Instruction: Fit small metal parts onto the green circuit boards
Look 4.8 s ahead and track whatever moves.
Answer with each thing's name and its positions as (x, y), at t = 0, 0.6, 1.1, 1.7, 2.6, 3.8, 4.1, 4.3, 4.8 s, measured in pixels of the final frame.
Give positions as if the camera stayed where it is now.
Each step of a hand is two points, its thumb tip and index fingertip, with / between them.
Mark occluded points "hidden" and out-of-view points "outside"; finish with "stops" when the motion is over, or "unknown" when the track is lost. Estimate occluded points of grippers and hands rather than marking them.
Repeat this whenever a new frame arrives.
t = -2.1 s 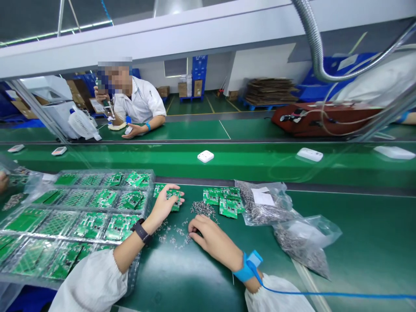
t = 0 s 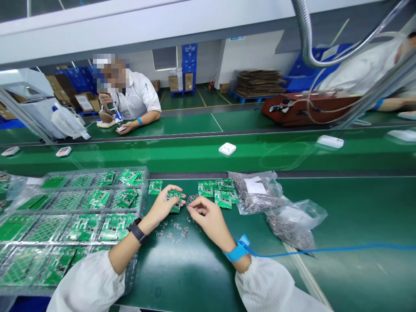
green circuit board: (175, 200) (186, 206) (188, 207) (235, 192) (233, 196) stops
green circuit board: (155, 187) (155, 187) (155, 187) (155, 185) (173, 202) (181, 204) (181, 206) (181, 206) (184, 211)
left hand: (181, 197)/(181, 190) (189, 209)/(197, 198) (191, 210)/(201, 197) (165, 192)/(160, 173) (175, 207)/(178, 196) (188, 204)/(190, 203) (189, 205)/(193, 204) (188, 205)/(192, 204) (189, 211)/(193, 208)
right hand: (188, 207)/(190, 210) (195, 208)/(200, 203) (196, 207)/(200, 207) (231, 187)/(228, 187) (203, 207)/(205, 209) (190, 206)/(191, 203) (189, 206)/(191, 204) (187, 206)/(189, 207) (189, 208)/(190, 212)

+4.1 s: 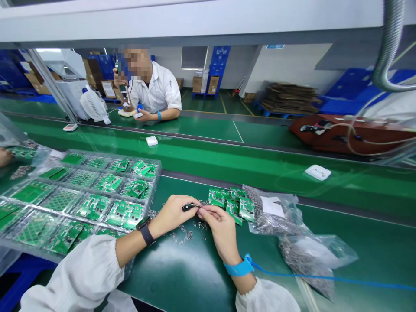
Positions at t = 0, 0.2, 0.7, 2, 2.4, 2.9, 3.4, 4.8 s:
right hand: (199, 209)/(201, 207) (198, 208)/(199, 210) (200, 211)/(199, 215) (200, 210)/(201, 213) (197, 223)/(194, 226) (197, 221)/(196, 226) (199, 212)/(198, 217) (206, 211)/(206, 217)

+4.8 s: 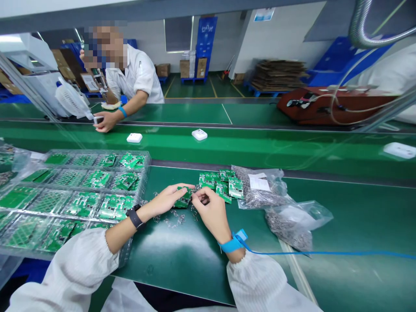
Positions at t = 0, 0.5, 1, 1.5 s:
left hand: (189, 187)/(196, 187) (194, 194)/(200, 188) (193, 195)/(202, 188) (193, 209)/(196, 182)

